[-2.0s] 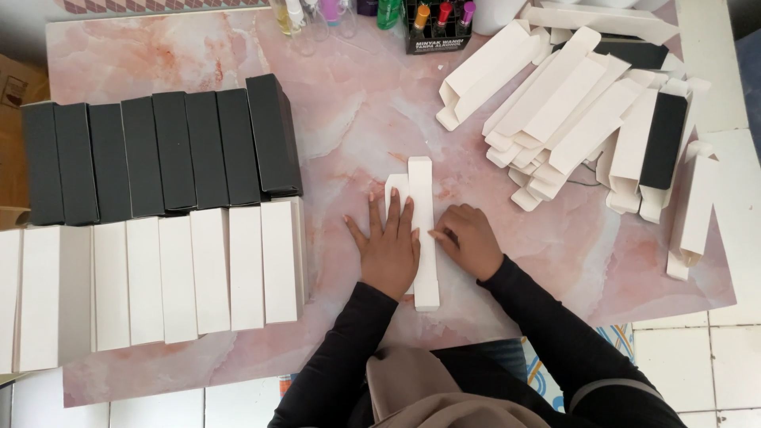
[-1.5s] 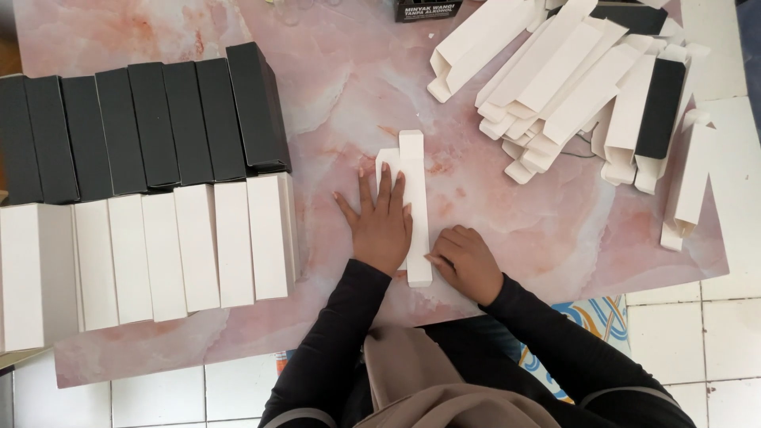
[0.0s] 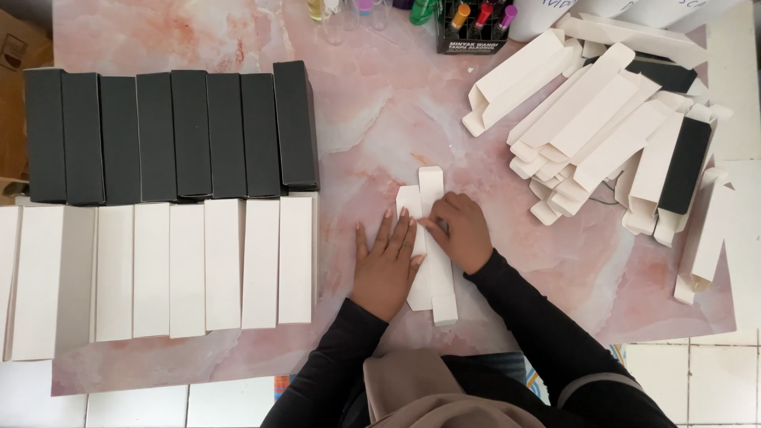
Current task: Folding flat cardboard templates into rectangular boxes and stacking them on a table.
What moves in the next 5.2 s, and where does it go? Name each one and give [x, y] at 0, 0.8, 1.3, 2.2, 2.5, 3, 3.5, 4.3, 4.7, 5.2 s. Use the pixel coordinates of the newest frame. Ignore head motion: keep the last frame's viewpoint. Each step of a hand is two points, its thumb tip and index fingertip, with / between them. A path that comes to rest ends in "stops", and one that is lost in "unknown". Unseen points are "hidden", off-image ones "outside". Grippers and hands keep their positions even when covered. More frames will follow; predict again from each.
white cardboard box template: [428, 246] [425, 248] [419, 245] [415, 227] [421, 241] stops
left hand: [424, 256]/[416, 219] [407, 252]/[412, 220] [387, 246]/[385, 203] [404, 243]/[397, 207] [421, 252]/[425, 220] [422, 249]/[418, 217] [418, 244]/[409, 212] [428, 251]/[424, 217] stops
right hand: [421, 218]/[432, 224] [424, 294]/[438, 296] [402, 226]/[413, 230] [421, 266]/[434, 228] [422, 264]/[435, 224] [430, 214]/[434, 211] [415, 209]/[423, 213] [435, 251]/[442, 251] [438, 178]/[446, 179] [447, 237]/[455, 240]

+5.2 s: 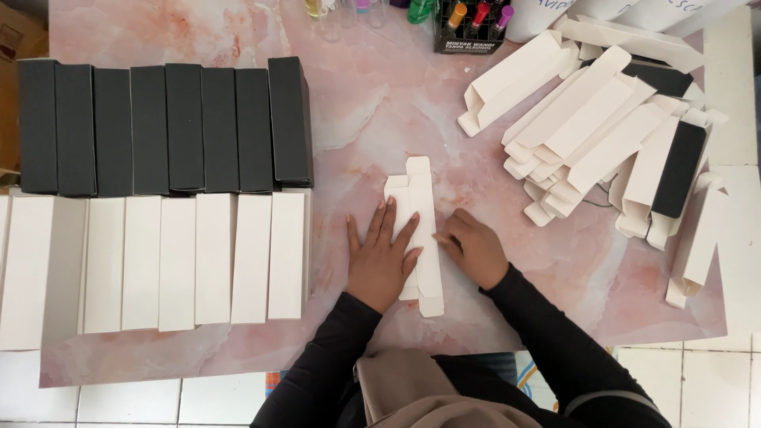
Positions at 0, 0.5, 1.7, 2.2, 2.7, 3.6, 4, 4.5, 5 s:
left hand: [420, 247]/[417, 214] [422, 249]/[417, 216] [412, 251]/[393, 203] [412, 249]/[402, 211] [404, 243]/[398, 209] [414, 249]/[401, 211] [415, 252]/[412, 218] stops
right hand: [441, 236]/[448, 240] [445, 288]/[454, 294] [416, 245]/[406, 230] [414, 216]/[413, 214] [408, 201]/[414, 205] [416, 301]/[428, 305] [436, 198]/[444, 201] [428, 191]/[434, 195] [434, 262]/[443, 263]

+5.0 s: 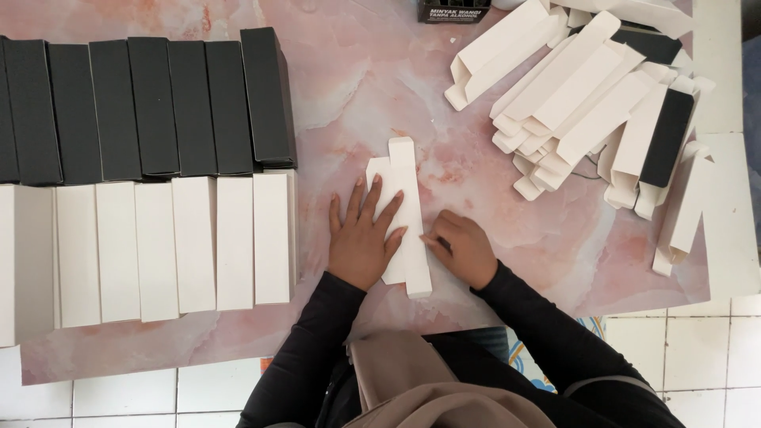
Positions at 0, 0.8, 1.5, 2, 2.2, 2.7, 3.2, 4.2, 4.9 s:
white cardboard box template: [398, 219] [400, 218] [409, 213] [389, 237] [387, 245] [388, 248] [393, 257] [387, 263] [388, 154]
left hand: [405, 228]/[400, 193] [400, 227]/[385, 184] [402, 237]/[400, 201] [383, 223]/[338, 171] [385, 229]/[345, 175] [388, 230]/[362, 182] [381, 216]/[379, 208] [384, 220]/[373, 217] [374, 217]/[361, 181]
right hand: [425, 240]/[434, 241] [437, 255]/[440, 247] [410, 232]/[433, 172] [409, 232]/[416, 194] [404, 213]/[407, 174] [407, 196]/[406, 201] [399, 208]/[400, 187] [393, 212]/[396, 211] [434, 171]/[449, 176]

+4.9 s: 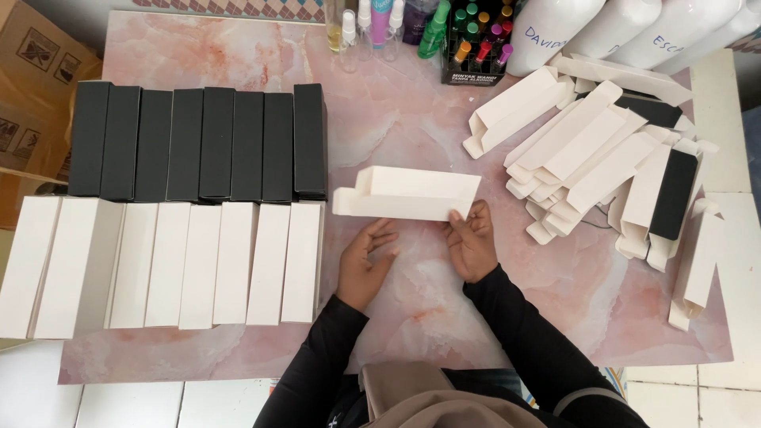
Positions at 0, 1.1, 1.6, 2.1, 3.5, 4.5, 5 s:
white cardboard box template: [411, 194] [406, 266] [406, 283] [410, 285] [415, 288] [400, 272] [422, 271]
left hand: [395, 249]/[386, 216] [410, 264]/[391, 222] [402, 251]/[388, 223] [399, 246]/[404, 240] [406, 249]/[400, 258] [367, 238]/[366, 219] [404, 271]/[388, 246]
right hand: [453, 211]/[466, 216] [429, 230]/[426, 242] [416, 242]/[420, 254] [418, 240]/[420, 251] [421, 237]/[417, 242] [428, 240]/[424, 241] [442, 282]/[455, 272]

